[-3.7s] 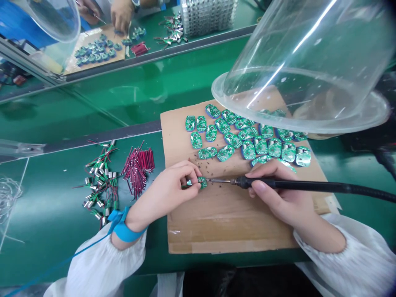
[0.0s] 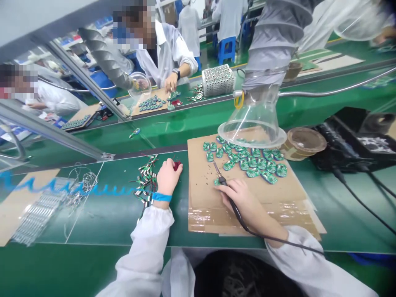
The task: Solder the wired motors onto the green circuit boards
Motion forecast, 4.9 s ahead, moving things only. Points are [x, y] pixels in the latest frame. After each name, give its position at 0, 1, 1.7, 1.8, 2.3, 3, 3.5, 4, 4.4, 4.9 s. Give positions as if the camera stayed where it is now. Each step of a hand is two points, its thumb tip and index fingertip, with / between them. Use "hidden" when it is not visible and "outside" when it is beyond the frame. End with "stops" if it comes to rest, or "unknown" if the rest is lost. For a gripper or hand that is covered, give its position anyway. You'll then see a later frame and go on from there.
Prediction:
black soldering iron: [230, 199] [236, 194] [261, 181] [266, 177] [263, 184] stops
short red wire: [177, 165] [211, 175] [216, 180] [216, 180] [217, 183] stops
left hand: [180, 165]/[175, 167] [210, 179]/[211, 182] [214, 183]/[214, 185] [215, 183]/[214, 185] [214, 186]/[213, 190] stops
right hand: [224, 194]/[217, 189] [228, 189]/[222, 180] [249, 178]/[252, 175] [255, 175]/[256, 176] [250, 181]/[250, 182] [247, 184]/[247, 184] stops

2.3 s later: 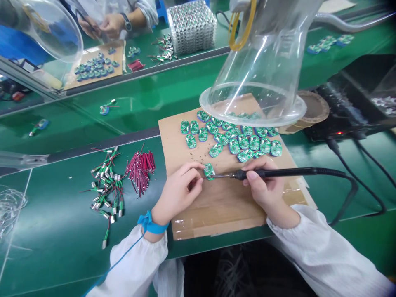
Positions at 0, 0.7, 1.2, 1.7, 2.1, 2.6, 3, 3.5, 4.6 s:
right hand: [246, 171]/[245, 171] [242, 175]/[242, 174] [240, 176]/[242, 174] [240, 176]/[241, 174] [240, 176]/[241, 174] [241, 173]/[241, 172] [241, 173]/[241, 172] [245, 169]/[244, 169] [238, 170]/[238, 167]

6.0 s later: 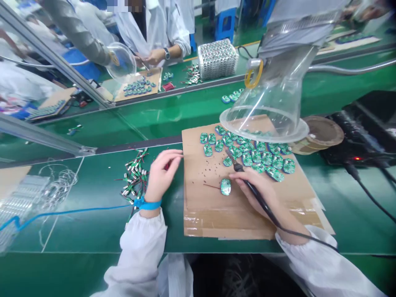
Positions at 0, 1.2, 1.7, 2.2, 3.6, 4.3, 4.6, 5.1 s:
black soldering iron: [249, 186] [233, 190] [234, 192] [249, 192] [252, 197] [251, 196] [251, 196] [249, 199]
short red wire: [212, 186] [211, 176] [212, 178] hidden hidden hidden hidden hidden
small wired motor: hidden hidden [139, 151] [219, 182] [222, 189] [218, 191] stops
left hand: [181, 161]/[184, 159] [137, 147]/[132, 145] [140, 140]/[137, 138] [222, 180]/[219, 183] [226, 194]/[227, 195] [227, 194]/[228, 192] [226, 192]/[226, 191] [224, 193]/[223, 191]
right hand: [239, 180]/[231, 177] [230, 190]/[218, 184] [231, 193]/[218, 185] [234, 189]/[230, 182] [234, 191]/[234, 192] [233, 192]/[233, 192] [233, 192]/[233, 192] [230, 192]/[230, 191]

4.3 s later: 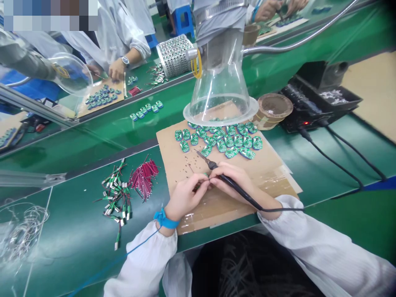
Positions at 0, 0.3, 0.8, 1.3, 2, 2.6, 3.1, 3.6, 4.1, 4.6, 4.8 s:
black soldering iron: [228, 180] [228, 180] [227, 183] [226, 182] [229, 175] [251, 161] [247, 166] [246, 166] [250, 164] stops
left hand: [208, 184]/[208, 182] [206, 183]/[207, 181] [206, 184]/[205, 182] [205, 182]/[205, 182] [201, 179]/[200, 179] stops
right hand: [212, 181]/[212, 180] [212, 180]/[212, 181] [210, 181]/[210, 181] [210, 182]/[210, 181] [216, 172]/[215, 173] [236, 161]/[237, 161] [234, 166]/[234, 167] [233, 166]/[232, 166] [236, 163]/[236, 165] stops

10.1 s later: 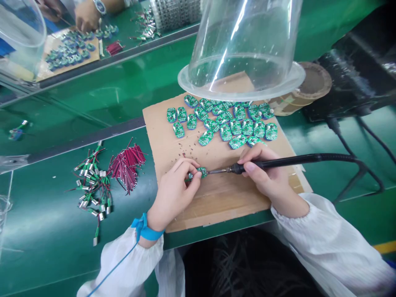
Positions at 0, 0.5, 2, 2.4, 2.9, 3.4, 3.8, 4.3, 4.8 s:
left hand: [198, 174]/[197, 178] [198, 173]/[196, 178] [197, 173]/[196, 177] [198, 173]/[196, 178] [197, 173]/[196, 178] [198, 174]/[197, 178] [198, 174]/[197, 178] [197, 173]/[198, 176] [198, 174]/[197, 170]

